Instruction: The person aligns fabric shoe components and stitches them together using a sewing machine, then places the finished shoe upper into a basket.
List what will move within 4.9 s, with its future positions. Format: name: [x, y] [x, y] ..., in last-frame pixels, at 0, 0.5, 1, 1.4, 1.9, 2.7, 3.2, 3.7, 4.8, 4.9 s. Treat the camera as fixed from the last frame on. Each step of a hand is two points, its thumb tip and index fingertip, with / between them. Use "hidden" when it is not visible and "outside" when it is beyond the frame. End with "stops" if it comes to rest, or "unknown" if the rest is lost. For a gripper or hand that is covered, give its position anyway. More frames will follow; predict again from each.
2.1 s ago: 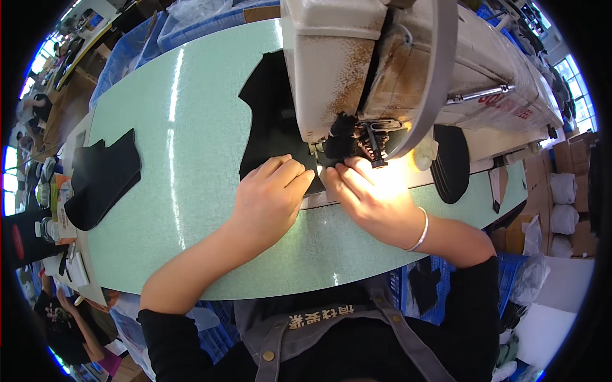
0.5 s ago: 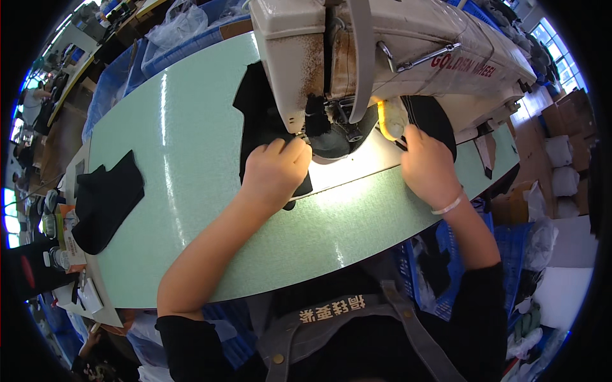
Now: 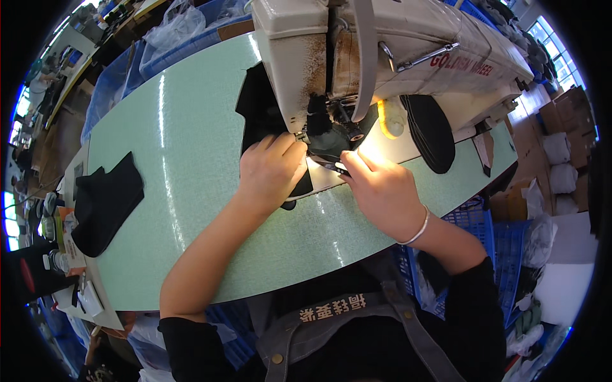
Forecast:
black fabric shoe upper: [268, 119] [265, 119] [270, 138] [270, 138] [265, 129] [272, 138] [269, 133] [263, 123] [274, 123] [272, 121]
small thread snips: [333, 167] [322, 163] [396, 169] hidden hidden hidden hidden hidden hidden hidden
left hand: [297, 156]/[298, 153] [296, 155]/[297, 156] [299, 231]/[298, 227] [283, 315]/[275, 307] [291, 203]/[302, 175] [287, 187]/[298, 180] [287, 174]/[296, 166] [291, 170]/[294, 164] [293, 166]/[291, 163] [293, 164]/[291, 163]
right hand: [351, 179]/[352, 169] [329, 167]/[336, 161] [389, 180]/[392, 166] [382, 173]/[372, 167] [352, 145]/[354, 139] [341, 170]/[326, 162] [342, 168]/[327, 158] [348, 154]/[341, 142] [343, 171]/[321, 160] [340, 173]/[317, 160]

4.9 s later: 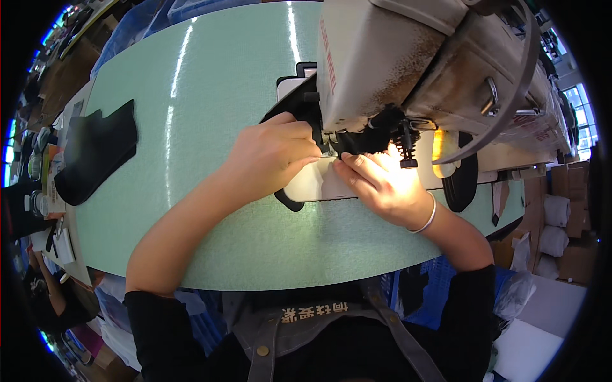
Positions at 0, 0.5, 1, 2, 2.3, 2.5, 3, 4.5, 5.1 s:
black fabric shoe upper: [305, 105] [307, 102] [304, 87] [301, 95] stops
left hand: [314, 159]/[312, 157] [312, 153]/[314, 150] [293, 136]/[302, 129] [298, 168]/[304, 160] stops
right hand: [360, 182]/[341, 162] [346, 181]/[326, 155] [354, 183]/[335, 157] [358, 164]/[346, 149] [362, 165]/[345, 149] [365, 165]/[345, 147] [364, 165]/[345, 146] [362, 167]/[344, 144] [363, 156]/[348, 143]

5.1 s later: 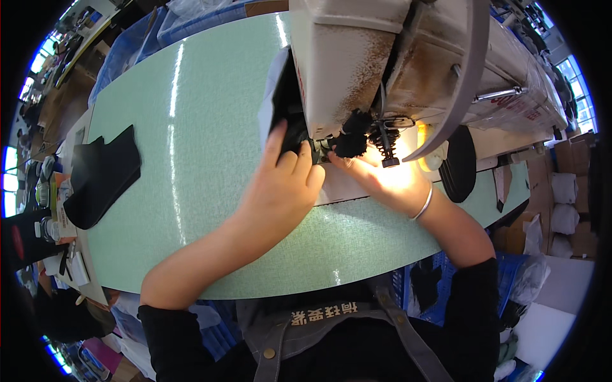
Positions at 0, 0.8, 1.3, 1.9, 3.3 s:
black fabric shoe upper: [288, 107] [294, 124] [296, 122] [294, 115] [304, 93]
left hand: [299, 181]/[299, 177] [294, 192]/[308, 181] [301, 180]/[315, 166] [301, 178]/[314, 164] [258, 334]/[275, 316]
right hand: [356, 157]/[339, 146] [364, 179]/[343, 166] [355, 180]/[333, 167] [358, 169]/[337, 158] [391, 223]/[378, 210]

